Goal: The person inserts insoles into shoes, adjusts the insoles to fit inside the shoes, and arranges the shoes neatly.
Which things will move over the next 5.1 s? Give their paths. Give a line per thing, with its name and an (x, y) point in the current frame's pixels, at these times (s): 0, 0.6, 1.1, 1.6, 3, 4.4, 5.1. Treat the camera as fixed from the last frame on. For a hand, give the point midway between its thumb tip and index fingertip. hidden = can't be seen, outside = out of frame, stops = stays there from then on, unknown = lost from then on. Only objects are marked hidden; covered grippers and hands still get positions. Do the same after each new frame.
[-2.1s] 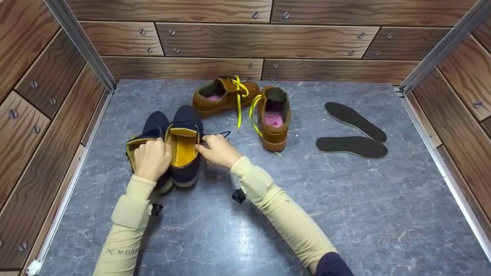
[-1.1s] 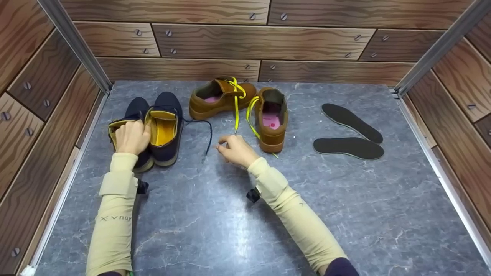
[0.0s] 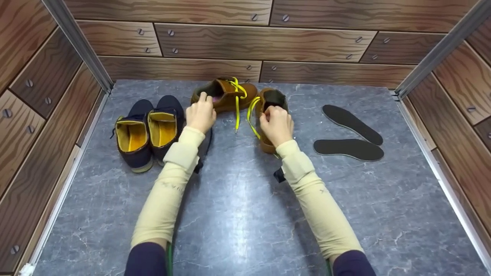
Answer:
brown shoe with yellow laces: (225, 97) (225, 100) (232, 120) (232, 137) (252, 195) (256, 203) (256, 204)
black insole: (349, 149) (349, 149) (349, 149) (349, 149) (349, 149) (354, 153) (348, 165)
left hand: (220, 111) (224, 117) (245, 138) (253, 157) (280, 226) (259, 189) (260, 188)
right hand: (271, 120) (251, 124) (250, 129) (258, 141) (279, 205) (334, 154) (334, 164)

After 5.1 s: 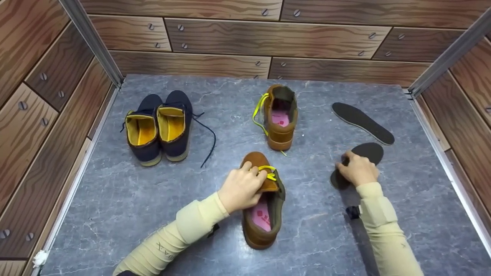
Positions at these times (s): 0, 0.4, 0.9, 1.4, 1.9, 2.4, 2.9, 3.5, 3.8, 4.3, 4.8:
black insole: (357, 164) (360, 166) (349, 170) (337, 173) (324, 174) (320, 173) (306, 177) (282, 219) (280, 231) (273, 223) (271, 224)
left hand: (267, 185) (267, 185) (268, 185) (270, 184) (270, 167) (271, 168) (271, 168) (266, 165) stops
right hand: (343, 162) (360, 156) (347, 158) (334, 161) (321, 162) (318, 163) (305, 169) (284, 215) (283, 229) (271, 215) (262, 197)

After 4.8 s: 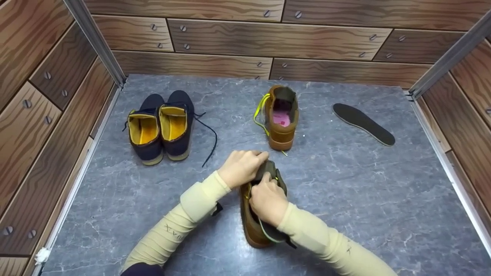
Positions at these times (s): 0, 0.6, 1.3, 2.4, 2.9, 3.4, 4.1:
black insole: (272, 222) (270, 223) (263, 200) (264, 198) (264, 197) (264, 195) (259, 213)
right hand: (263, 196) (264, 195) (262, 215) (262, 202) (263, 209) (265, 209) (268, 207)

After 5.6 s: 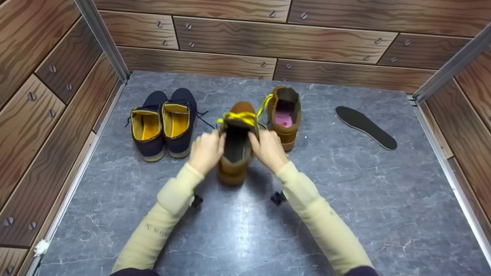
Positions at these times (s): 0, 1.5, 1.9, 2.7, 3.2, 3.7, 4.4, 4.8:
brown shoe with yellow laces: (237, 143) (221, 123) stops
brown shoe with yellow laces: (285, 117) (285, 117) (285, 117) (285, 118) (287, 118) (282, 147) (269, 196) (267, 210)
black insole: (235, 146) (220, 123) stops
left hand: (229, 142) (219, 115) (254, 117) (283, 123) (282, 122) (278, 158) (264, 214) (261, 228)
right hand: (260, 143) (242, 121) (272, 105) (303, 118) (306, 116) (303, 146) (287, 200) (284, 213)

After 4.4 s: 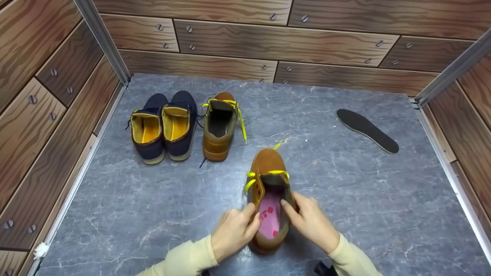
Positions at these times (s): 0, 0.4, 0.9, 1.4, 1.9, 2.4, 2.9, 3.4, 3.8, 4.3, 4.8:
brown shoe with yellow laces: (269, 201) (266, 215) (263, 221) stops
black insole: (367, 130) (367, 130) (367, 130) (367, 130) (368, 130) (363, 138) (356, 141) (347, 151) (342, 158) (316, 162) (295, 215)
left hand: (263, 218) (261, 233) (256, 230) (267, 192) (270, 195) (269, 197) (268, 199) (268, 199) (268, 194) (269, 190) (275, 184)
right hand: (287, 205) (283, 217) (287, 220) (347, 140) (359, 136) (360, 140) (353, 144) (349, 144) (344, 148) (318, 155) (297, 200)

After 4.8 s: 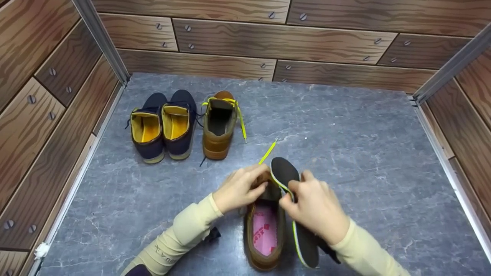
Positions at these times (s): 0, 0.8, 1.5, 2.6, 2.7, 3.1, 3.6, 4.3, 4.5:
black insole: (295, 212) (294, 220) (273, 236) (262, 238) (262, 238) (262, 237) (262, 234) (266, 218) (267, 216)
right hand: (298, 197) (292, 204) (279, 239) (268, 211) (268, 213) (268, 209) (266, 218) (258, 238) (260, 230)

